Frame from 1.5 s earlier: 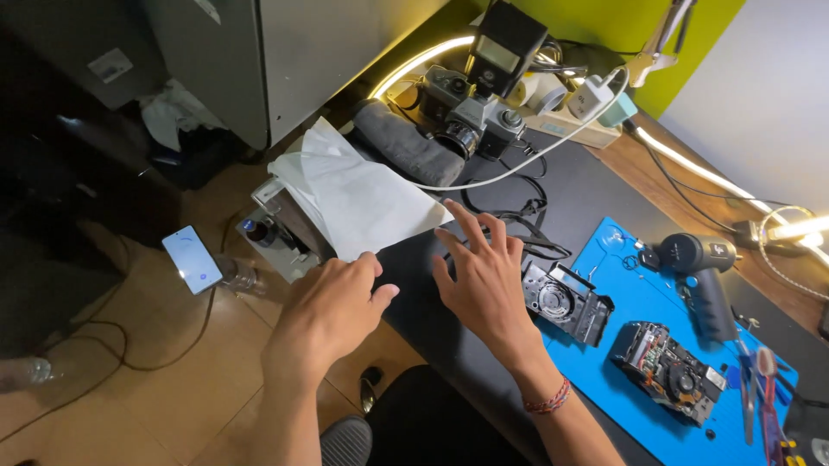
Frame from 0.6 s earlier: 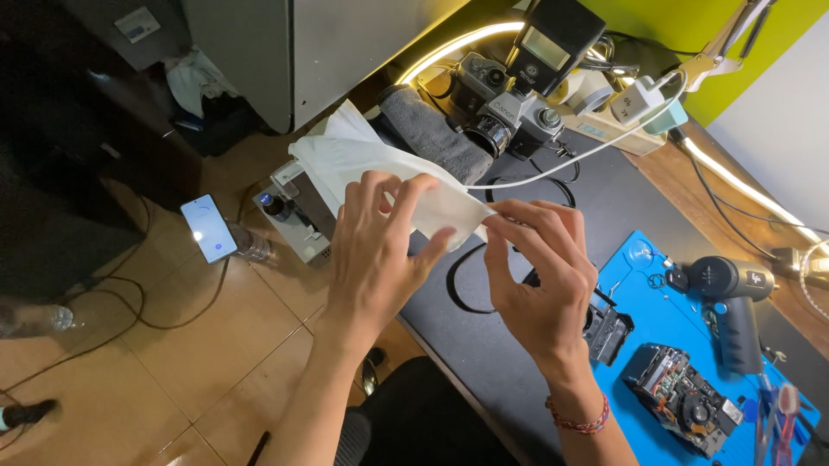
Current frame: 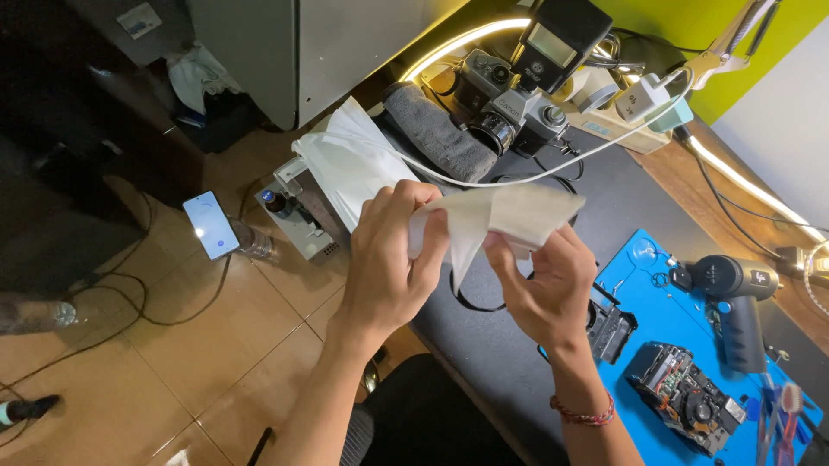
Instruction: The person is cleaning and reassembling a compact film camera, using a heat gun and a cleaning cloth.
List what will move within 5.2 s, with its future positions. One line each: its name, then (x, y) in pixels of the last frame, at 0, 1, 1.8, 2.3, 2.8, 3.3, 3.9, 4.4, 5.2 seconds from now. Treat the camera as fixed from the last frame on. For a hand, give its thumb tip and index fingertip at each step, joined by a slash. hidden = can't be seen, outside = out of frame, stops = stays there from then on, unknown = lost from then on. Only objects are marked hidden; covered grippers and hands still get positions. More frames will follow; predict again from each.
white tissue sheet: (492, 223) (688, 363) outside outside outside outside outside outside outside
left hand: (439, 216)/(438, 211) (636, 323)/(632, 331) outside outside outside outside outside outside outside
right hand: (490, 238)/(492, 219) (743, 387)/(738, 366) outside outside outside outside outside outside outside

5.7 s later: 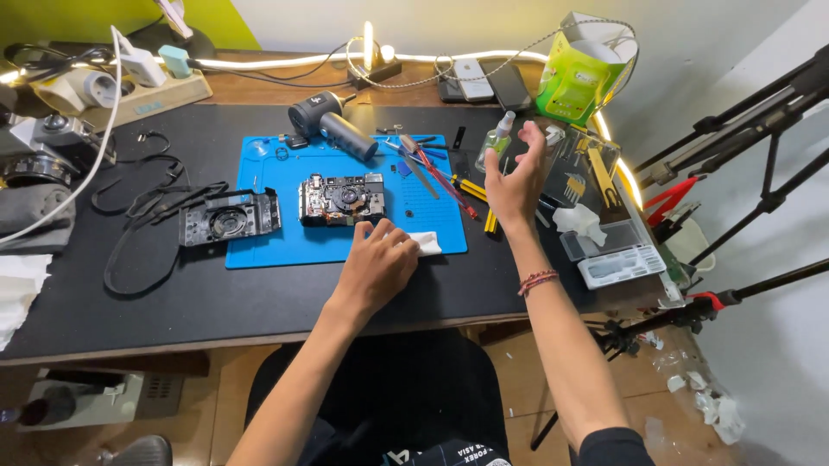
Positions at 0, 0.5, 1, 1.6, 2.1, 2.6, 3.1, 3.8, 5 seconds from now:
white tissue sheet: (422, 243) (452, 226) (463, 196) (420, 207) (414, 205) (427, 208) (470, 218) (432, 230) (311, 225)
small clear spray bottle: (495, 142) (492, 150) (497, 154) (477, 223) (466, 217) (519, 177) (488, 163) stops
left hand: (415, 252)/(411, 255) (437, 226)/(438, 231) (448, 183)/(453, 180) (407, 211)/(413, 190) (414, 219)/(396, 184) (426, 224)/(414, 185) (459, 238)/(461, 195) (417, 232)/(422, 212) (170, 214)/(164, 204)
right hand: (494, 151)/(528, 123) (488, 154)/(500, 138) (495, 155)/(509, 135) (476, 198)/(448, 162) (449, 217)/(428, 185) (506, 168)/(525, 125) (488, 152)/(505, 135) (491, 149)/(517, 127) (299, 227)/(300, 218)

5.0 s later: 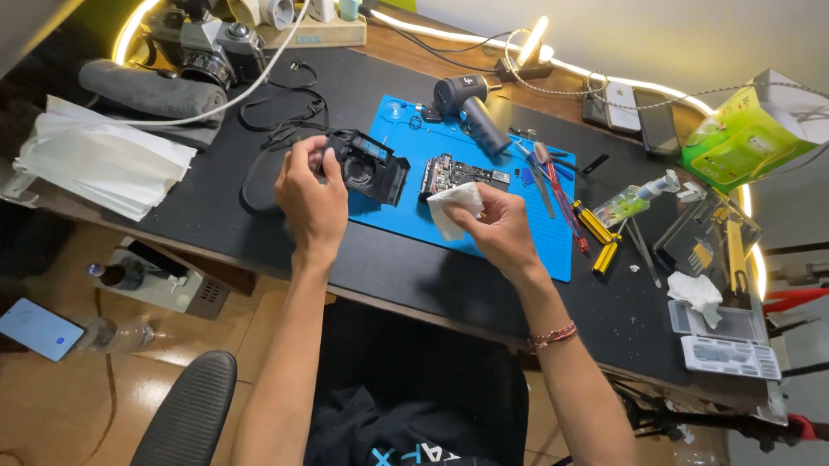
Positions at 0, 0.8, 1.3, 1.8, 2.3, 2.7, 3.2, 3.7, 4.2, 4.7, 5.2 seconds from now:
white tissue sheet: (453, 208) (595, 282) (591, 291) (571, 295) (539, 284) (540, 278) (556, 277) (564, 279) (563, 209) (534, 107) (517, 106)
black camera front cover: (364, 168) (548, 269) (517, 295) (522, 307) (504, 284) (507, 270) (520, 272) (524, 272) (518, 210) (496, 149) (479, 140)
left hand: (326, 152)/(323, 141) (555, 219)/(566, 212) (497, 249)/(512, 238) (500, 265)/(512, 253) (485, 241)/(493, 228) (493, 233)/(500, 221) (510, 234)/(516, 226) (517, 227)/(523, 219) (515, 158)/(528, 151) (486, 86)/(501, 82) (473, 83)/(485, 78)
right hand: (442, 207)/(444, 198) (584, 282)/(590, 275) (581, 292)/(581, 278) (551, 291)/(553, 281) (534, 275)/(527, 274) (532, 279)/(534, 272) (549, 274)/(548, 274) (555, 275)/(563, 274) (547, 205)/(563, 204) (521, 104)/(536, 98) (504, 105)/(514, 104)

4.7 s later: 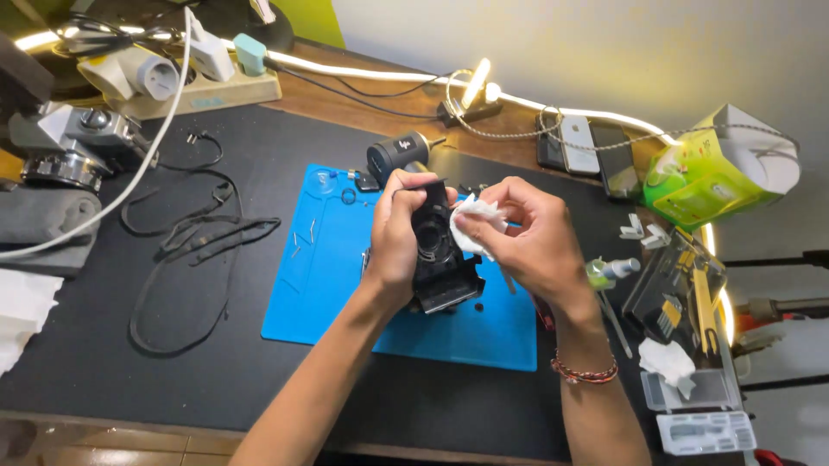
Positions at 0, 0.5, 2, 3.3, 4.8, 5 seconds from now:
white tissue sheet: (475, 224) (457, 213) (434, 205) (419, 198) (416, 211) (419, 211)
black camera front cover: (439, 250) (420, 234) (376, 216) (389, 209) (392, 216) (399, 218)
left hand: (418, 191)/(436, 183) (403, 183)/(418, 172) (342, 175)/(348, 166) (378, 193)/(377, 185) (379, 193)/(380, 185) (388, 194)/(389, 189)
right hand: (460, 222)/(477, 211) (442, 213)/(454, 210) (416, 191)/(441, 202) (402, 194)/(411, 188) (405, 195)/(428, 203) (407, 195)/(433, 203)

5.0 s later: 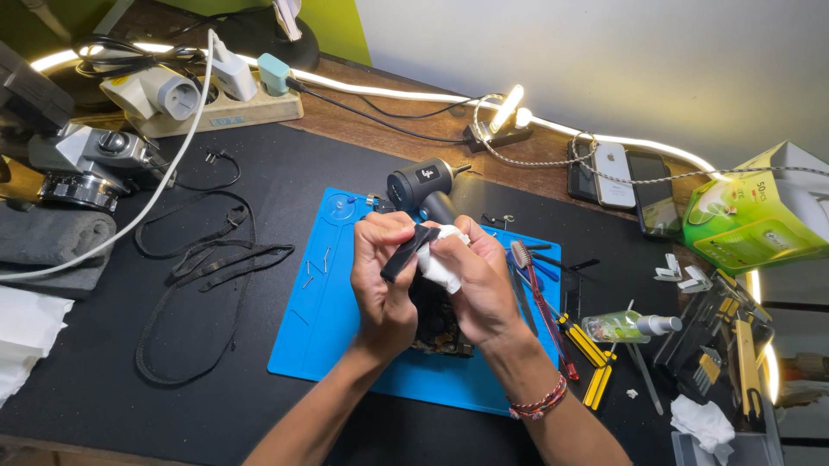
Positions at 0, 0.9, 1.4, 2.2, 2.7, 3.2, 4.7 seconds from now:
white tissue sheet: (442, 258) (452, 249) (446, 251) (475, 257) (433, 260) (445, 262) (434, 272)
black camera front cover: (420, 274) (407, 263) (422, 271) (405, 259) (400, 273) stops
left hand: (410, 248)/(411, 240) (370, 217)/(375, 204) (404, 237)/(409, 226) (363, 217)/(369, 203) (370, 226)/(376, 218) stops
right hand: (429, 240)/(457, 250) (439, 222)/(459, 239) (436, 234)/(463, 251) (462, 240)/(488, 249) (421, 243)/(450, 259) (437, 244)/(465, 258) (417, 248)/(450, 265)

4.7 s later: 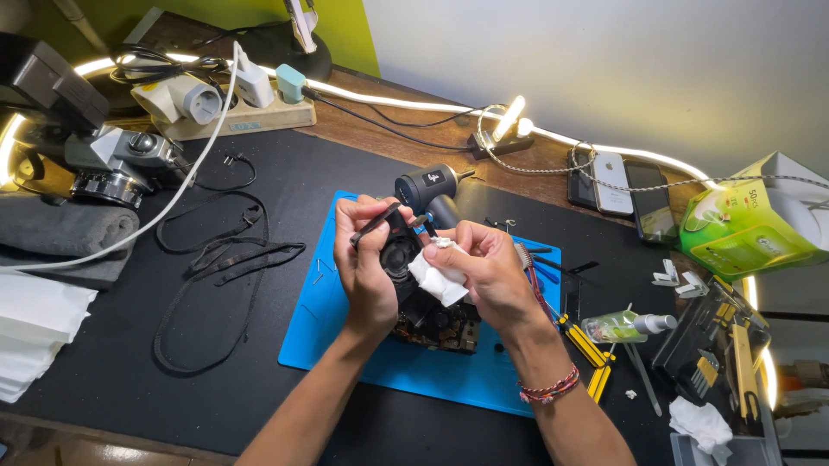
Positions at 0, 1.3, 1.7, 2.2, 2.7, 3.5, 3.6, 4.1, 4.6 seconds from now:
white tissue sheet: (439, 272) (510, 260) (443, 268) (510, 271) (449, 269) (433, 257) (437, 259) (497, 239) (439, 261)
black camera front cover: (405, 265) (402, 255) (399, 260) (405, 258) (406, 262) (396, 250) (399, 250) (392, 246) (400, 254)
left hand: (380, 219)/(380, 215) (361, 211)/(362, 203) (370, 216)/(368, 210) (365, 211)/(369, 204) (377, 215)/(377, 211) (367, 211)/(365, 204) (365, 214)/(363, 207) (353, 206)/(354, 198) (373, 212)/(371, 207)
right hand: (424, 248)/(455, 265) (501, 234)/(508, 245) (433, 253)/(454, 260) (497, 249)/(513, 259) (438, 257)/(458, 260) (422, 242)/(442, 250) (425, 242)/(446, 252) (490, 215)/(503, 230) (433, 243)/(450, 255)

